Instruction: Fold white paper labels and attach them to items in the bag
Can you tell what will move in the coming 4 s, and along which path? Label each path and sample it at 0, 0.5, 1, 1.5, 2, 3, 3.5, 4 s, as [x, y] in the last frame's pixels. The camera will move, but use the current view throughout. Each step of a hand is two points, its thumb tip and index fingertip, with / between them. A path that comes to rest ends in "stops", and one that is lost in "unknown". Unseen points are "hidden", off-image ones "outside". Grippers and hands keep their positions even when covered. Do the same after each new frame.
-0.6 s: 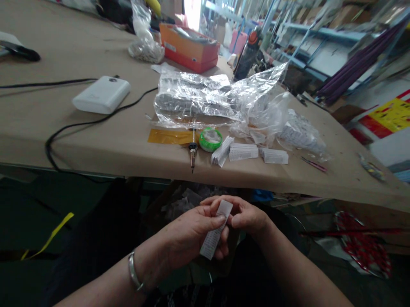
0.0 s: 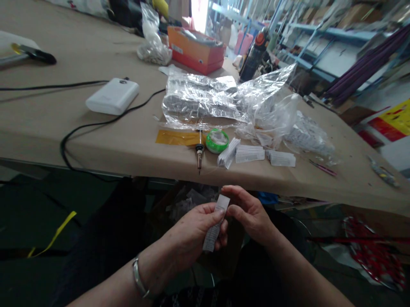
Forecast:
white paper label bundle: [215, 224] [213, 224] [211, 223] [203, 218] [196, 184] [197, 179] hidden hidden
left hand: [228, 209]/[229, 221] [226, 211]/[228, 217] [225, 207]/[226, 217] [219, 203]/[219, 212] [198, 184]/[200, 186] [195, 174]/[199, 177] [190, 185]/[192, 178] [217, 187]/[220, 192]
right hand: [228, 210]/[223, 190] [223, 210]/[218, 192] [223, 205]/[219, 189] [213, 195]/[215, 201] [202, 181]/[202, 187] [202, 174]/[202, 178] [226, 175]/[225, 171] [234, 186]/[226, 184]

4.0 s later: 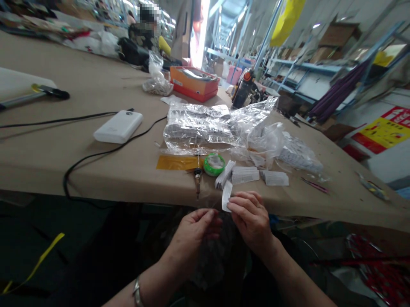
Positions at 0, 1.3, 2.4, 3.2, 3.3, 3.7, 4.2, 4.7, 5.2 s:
white paper label bundle: [227, 196] [224, 233] [224, 237] [217, 240] [216, 241] [222, 254] [220, 260] [218, 257] [213, 254]
left hand: [217, 212]/[219, 217] [233, 219]/[235, 217] [230, 221]/[232, 222] [223, 223]/[223, 222] [223, 223]/[224, 222] [230, 231]/[235, 237] [234, 241]/[236, 253] [232, 240]/[231, 256] [226, 235]/[229, 243]
right hand: [232, 210]/[225, 209] [230, 240]/[224, 244] [268, 212]/[262, 210] [224, 254]/[215, 252] [226, 254]/[220, 243] [226, 226]/[228, 228] [235, 253]/[216, 229] [227, 243]/[216, 222] [224, 241]/[219, 220]

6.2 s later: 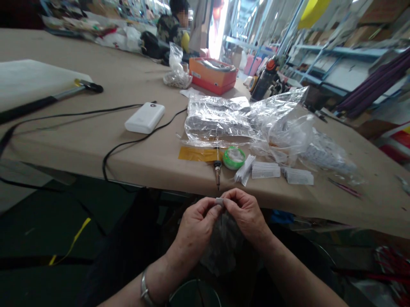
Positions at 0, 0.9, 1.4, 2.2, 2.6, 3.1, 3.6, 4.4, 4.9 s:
white paper label bundle: [218, 204] [218, 196] [218, 202] hidden hidden hidden hidden hidden hidden
white paper label bundle: hidden hidden hidden [243, 214] [243, 223] [244, 225] [244, 224] [240, 228] [238, 228]
left hand: [224, 207]/[226, 208] [216, 192]/[220, 196] [216, 200]/[219, 203] [249, 201]/[251, 206] [249, 207]/[250, 208] [252, 212]/[253, 210] [254, 212]/[255, 211] [246, 214]/[246, 215] [246, 216]/[244, 212]
right hand: [223, 200]/[223, 204] [222, 192]/[221, 195] [231, 200]/[230, 200] [252, 230]/[246, 227] [257, 192]/[261, 175] [265, 211]/[257, 211] [249, 232]/[243, 235] [302, 202]/[294, 194] [244, 240]/[236, 237]

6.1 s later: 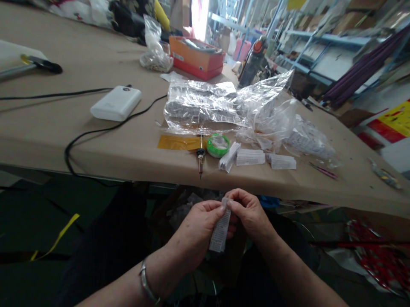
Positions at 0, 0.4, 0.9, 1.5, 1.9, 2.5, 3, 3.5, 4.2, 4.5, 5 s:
white paper label bundle: [221, 226] [215, 230] [215, 231] [216, 232] [214, 230] [203, 217] [199, 189] [199, 184] [199, 186] hidden hidden
left hand: [232, 206]/[235, 212] [230, 216]/[230, 225] [230, 217]/[230, 228] [230, 220]/[229, 233] [228, 216]/[227, 228] [216, 206]/[218, 215] [199, 187]/[202, 191] [197, 183]/[201, 186] [198, 183]/[203, 188] [194, 193]/[196, 185] [221, 192]/[223, 196]
right hand: [227, 201]/[228, 204] [225, 207]/[227, 211] [225, 212]/[221, 203] [226, 221]/[220, 201] [225, 218]/[222, 197] [212, 198]/[212, 202] [203, 186]/[203, 189] [204, 182]/[203, 185] [204, 185]/[203, 187] [229, 181]/[227, 175] [234, 185]/[229, 181]

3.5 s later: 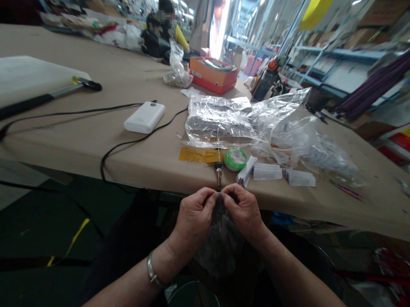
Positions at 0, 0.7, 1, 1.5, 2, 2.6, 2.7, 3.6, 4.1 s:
white paper label bundle: hidden hidden hidden [250, 178] [251, 189] [239, 226] [238, 226] [246, 229] [246, 231]
left hand: [218, 197]/[221, 200] [219, 197]/[223, 202] [213, 206]/[214, 198] [241, 207]/[242, 211] [246, 198]/[249, 204] [246, 209]/[246, 209] [246, 210]/[245, 209] [250, 215]/[251, 216] [249, 214]/[251, 216]
right hand: [223, 195]/[222, 198] [224, 199]/[223, 200] [249, 196]/[247, 190] [254, 200]/[249, 196] [255, 204]/[248, 204] [257, 192]/[260, 177] [259, 193]/[259, 180] [256, 193]/[257, 189] [267, 190]/[263, 192]

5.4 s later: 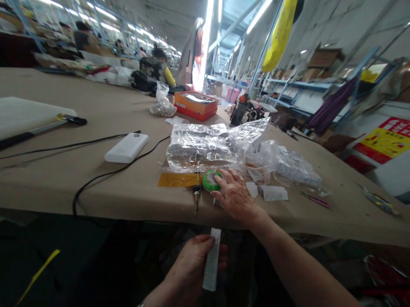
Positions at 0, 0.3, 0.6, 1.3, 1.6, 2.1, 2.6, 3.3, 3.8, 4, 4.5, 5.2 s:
white paper label bundle: [212, 259] [212, 261] [219, 263] [223, 268] [215, 271] [207, 273] [211, 285] [206, 304] [196, 291] [195, 290] [188, 277] [196, 228]
left hand: [218, 238]/[219, 240] [221, 243]/[219, 242] [225, 245]/[224, 245] [233, 248]/[235, 249] [222, 251]/[224, 250] [217, 250]/[217, 252] [220, 257]/[226, 263] [223, 277]/[228, 287] [213, 263]/[215, 274] [211, 261]/[214, 270] [203, 253]/[205, 264] [196, 227]/[200, 230]
right hand: [213, 191]/[214, 176] [251, 197]/[248, 199] [267, 213]/[271, 197] [235, 277]/[227, 277] [224, 284]/[215, 284] [215, 288]/[207, 284] [217, 251]/[222, 255] [219, 288]/[210, 274] [209, 277]/[205, 248] [208, 274]/[204, 248] [202, 247]/[204, 249] [200, 224]/[199, 228]

